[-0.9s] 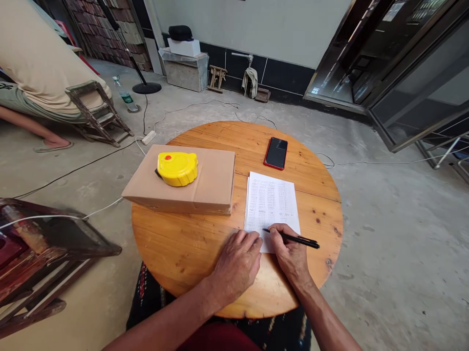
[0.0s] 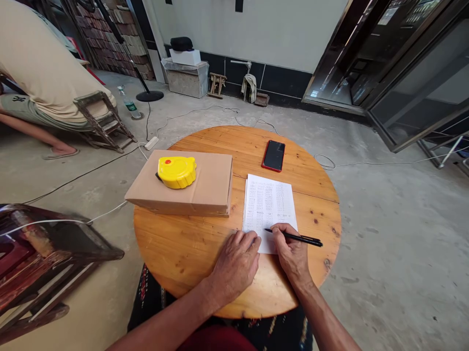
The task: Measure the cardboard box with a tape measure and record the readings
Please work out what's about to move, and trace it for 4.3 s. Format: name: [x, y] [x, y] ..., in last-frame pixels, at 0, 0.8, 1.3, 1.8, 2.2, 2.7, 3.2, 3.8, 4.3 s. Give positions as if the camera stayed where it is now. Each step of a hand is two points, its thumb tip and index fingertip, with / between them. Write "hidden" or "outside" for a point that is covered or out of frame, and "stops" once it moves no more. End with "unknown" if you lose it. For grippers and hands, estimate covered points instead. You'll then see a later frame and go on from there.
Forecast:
black pen: [294, 237] [290, 236] [289, 237] [289, 237] [300, 237] [272, 219] [270, 215] stops
left hand: [256, 253]/[262, 242] [256, 253]/[262, 242] [255, 253]/[262, 242] [255, 253]/[263, 242] [255, 253]/[262, 245] [254, 252]/[261, 248] [253, 251]/[259, 252] [249, 267]/[261, 254] [235, 299]/[247, 285]
right hand: [275, 228]/[271, 232] [271, 229]/[268, 233] [271, 229]/[267, 233] [271, 230]/[267, 236] [281, 224]/[276, 223] [278, 213]/[265, 201] [293, 253]/[289, 238] [298, 243]/[294, 231] [290, 246]/[288, 228]

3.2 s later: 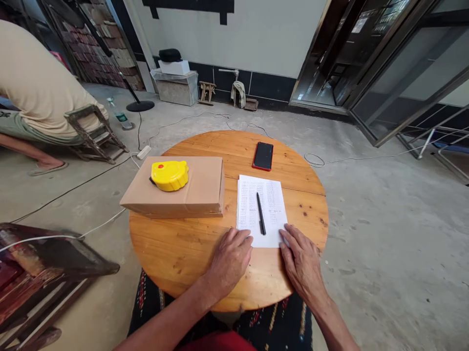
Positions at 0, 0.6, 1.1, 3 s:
yellow tape measure: [170, 175] [170, 175] [170, 175] [237, 177]
brown cardboard box: [176, 188] [176, 188] [176, 188] [161, 205]
left hand: [247, 246]/[253, 247] [245, 261]/[255, 248] [232, 292]/[242, 278] [84, 216]/[83, 189]
right hand: [285, 244]/[281, 232] [289, 235]/[285, 224] [282, 238]/[279, 222] [232, 179]/[234, 166]

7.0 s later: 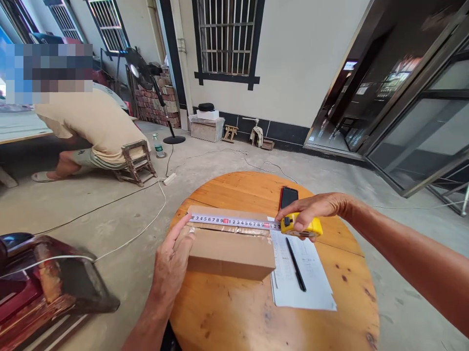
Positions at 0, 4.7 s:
yellow tape measure: [301, 225] [335, 337]
left hand: [190, 231]/[190, 215] [181, 236]/[178, 218]
right hand: [296, 231]/[276, 227] [350, 325]/[313, 273]

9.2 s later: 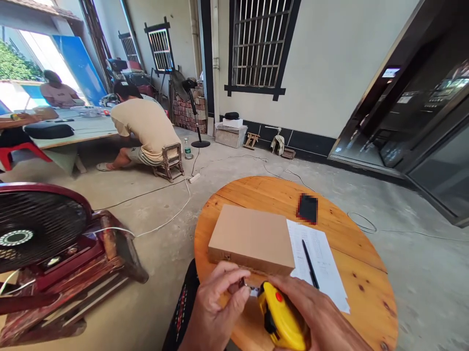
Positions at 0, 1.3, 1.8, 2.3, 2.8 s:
black pen: [310, 264] [310, 264] [306, 254] [357, 279] [341, 274]
yellow tape measure: [282, 316] [236, 205] stops
brown cardboard box: [252, 240] [236, 220] stops
left hand: [244, 286]/[250, 277] [220, 237]/[211, 225] [261, 303]/[268, 292] [284, 308]/[294, 287] [287, 282]/[293, 268]
right hand: [278, 349]/[266, 280] [273, 241]/[270, 229] [316, 266]/[317, 272] [354, 287]/[353, 295] [342, 285]/[347, 296]

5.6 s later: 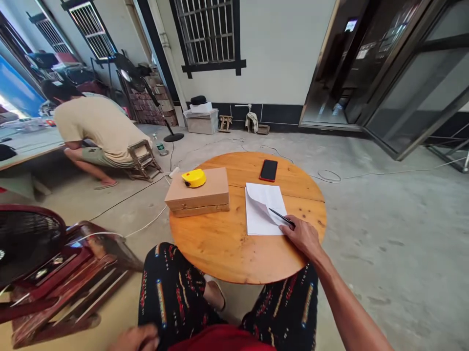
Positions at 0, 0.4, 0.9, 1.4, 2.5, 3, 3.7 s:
black pen: [282, 217] [280, 219] [284, 224] [281, 220] [269, 215] [270, 215] [302, 222]
left hand: [212, 249]/[214, 239] [247, 229]/[256, 221] [248, 236]/[255, 232] [247, 235]/[254, 232] [245, 235]/[253, 232] [245, 240]/[254, 235] [260, 242]/[264, 233]
right hand: [282, 225]/[283, 218] [283, 227]/[282, 218] [284, 226]/[282, 227] [288, 227]/[282, 217] [264, 217]/[260, 213] [265, 217]/[260, 215] [294, 219]/[289, 219]

